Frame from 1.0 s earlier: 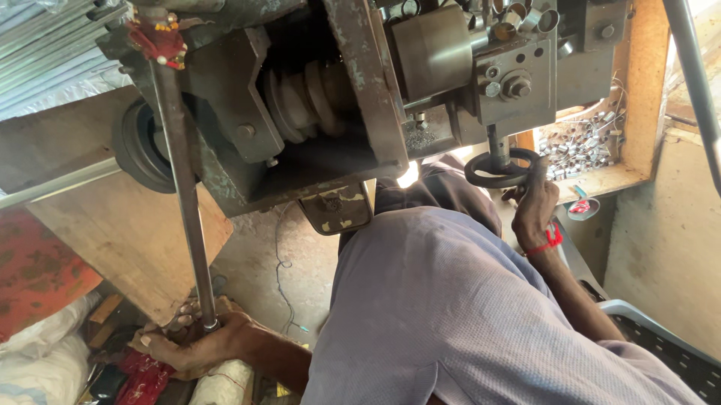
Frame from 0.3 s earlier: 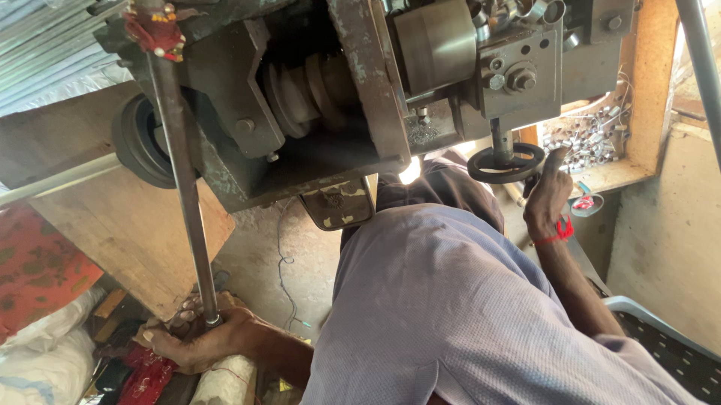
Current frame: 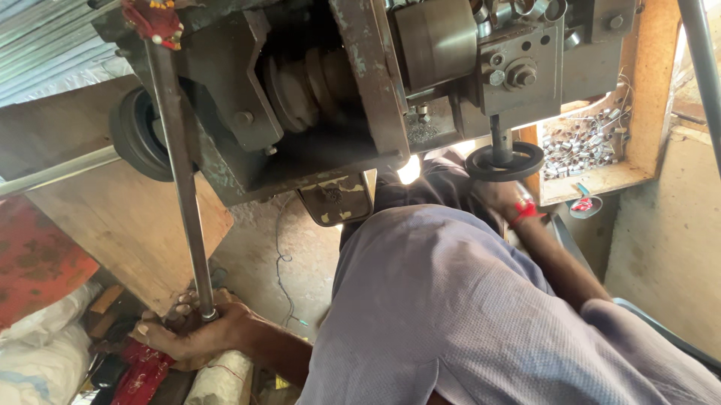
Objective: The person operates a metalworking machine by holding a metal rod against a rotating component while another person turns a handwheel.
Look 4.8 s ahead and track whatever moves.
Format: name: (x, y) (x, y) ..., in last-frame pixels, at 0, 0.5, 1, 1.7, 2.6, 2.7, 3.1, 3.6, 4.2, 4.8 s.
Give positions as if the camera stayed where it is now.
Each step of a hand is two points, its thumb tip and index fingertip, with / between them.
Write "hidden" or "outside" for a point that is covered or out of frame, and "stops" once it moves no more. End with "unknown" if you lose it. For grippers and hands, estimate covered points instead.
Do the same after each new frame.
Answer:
left hand: (146, 328)/(144, 314) (178, 308)/(164, 310) (148, 336)/(146, 313) (154, 337)/(148, 315) (186, 296)/(152, 327) (184, 297)/(149, 326) (142, 333)/(156, 313) (170, 314)/(151, 319) (159, 329)/(154, 313) (183, 314)/(151, 327)
right hand: (472, 172)/(478, 178) (499, 171)/(491, 164) (520, 160)/(516, 153) (566, 151)/(526, 181) (521, 181)/(514, 176) (486, 197)/(480, 195) (479, 172)/(477, 169) (484, 193)/(484, 188) (574, 148)/(530, 179) (487, 173)/(480, 187)

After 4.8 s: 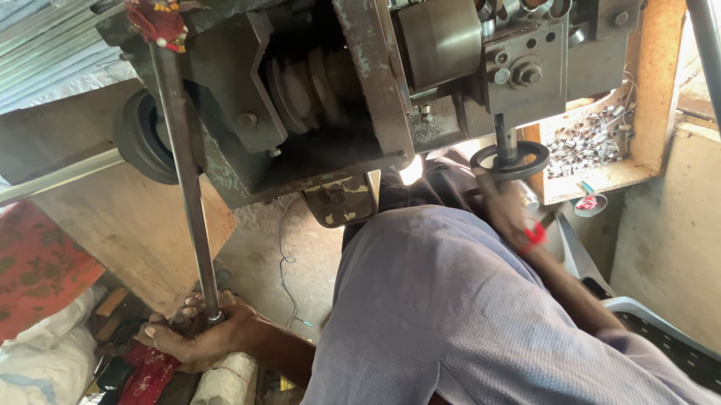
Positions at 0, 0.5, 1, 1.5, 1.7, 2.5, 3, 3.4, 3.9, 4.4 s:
left hand: (182, 315)/(150, 328) (190, 293)/(144, 327) (156, 321)/(151, 314) (148, 337)/(159, 314) (152, 328)/(157, 307) (179, 300)/(151, 328) (173, 322)/(146, 332) (185, 288)/(147, 331) (147, 337)/(148, 316) (141, 335)/(152, 311)
right hand: (487, 172)/(480, 187) (473, 174)/(473, 174) (518, 176)/(508, 177) (547, 153)/(510, 167) (561, 151)/(519, 178) (480, 161)/(483, 158) (492, 167)/(487, 162) (515, 179)/(505, 167) (544, 155)/(505, 175) (565, 150)/(526, 182)

